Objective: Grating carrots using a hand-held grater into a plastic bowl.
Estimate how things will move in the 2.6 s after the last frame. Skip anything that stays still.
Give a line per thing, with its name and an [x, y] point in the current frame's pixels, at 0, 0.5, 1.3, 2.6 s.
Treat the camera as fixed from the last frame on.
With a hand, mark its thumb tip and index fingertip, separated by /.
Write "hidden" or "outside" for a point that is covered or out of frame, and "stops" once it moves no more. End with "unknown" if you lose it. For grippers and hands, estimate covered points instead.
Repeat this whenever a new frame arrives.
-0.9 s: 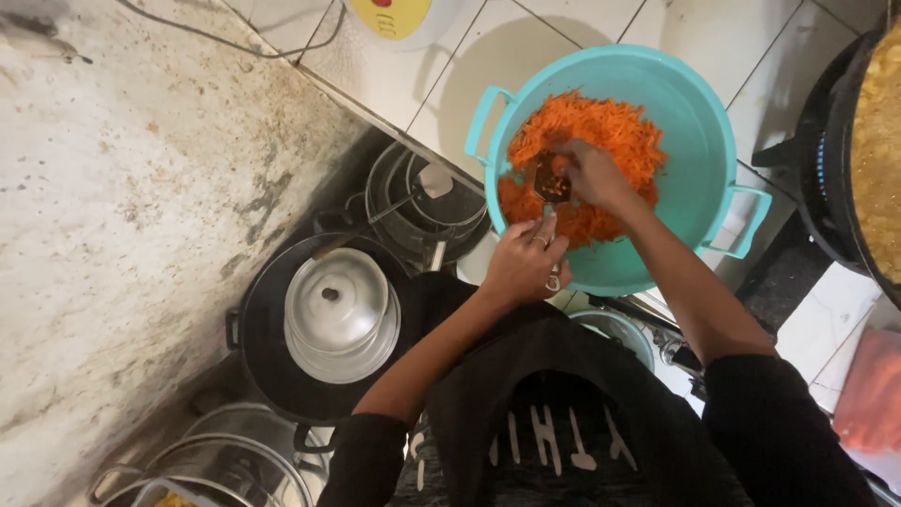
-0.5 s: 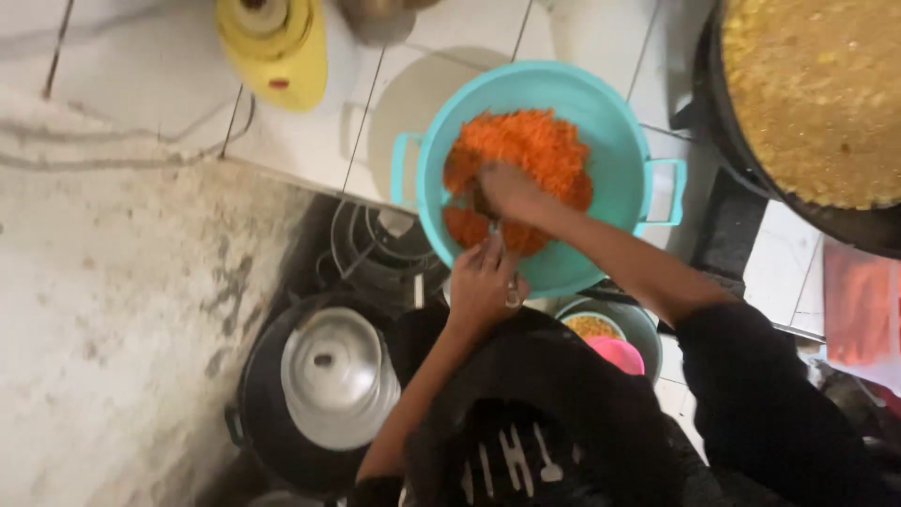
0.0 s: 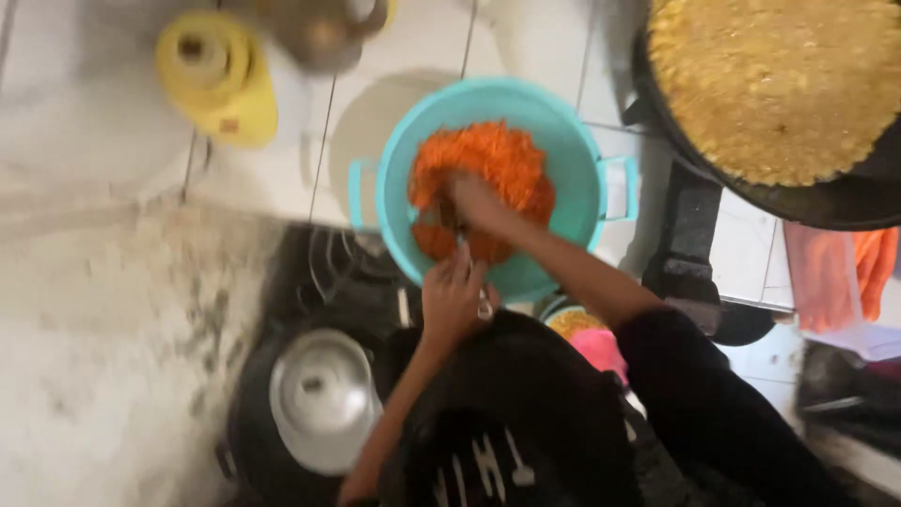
right hand: [455, 194]/[451, 188] [460, 191]/[450, 183] [456, 187]/[457, 183] [461, 180]/[461, 171]

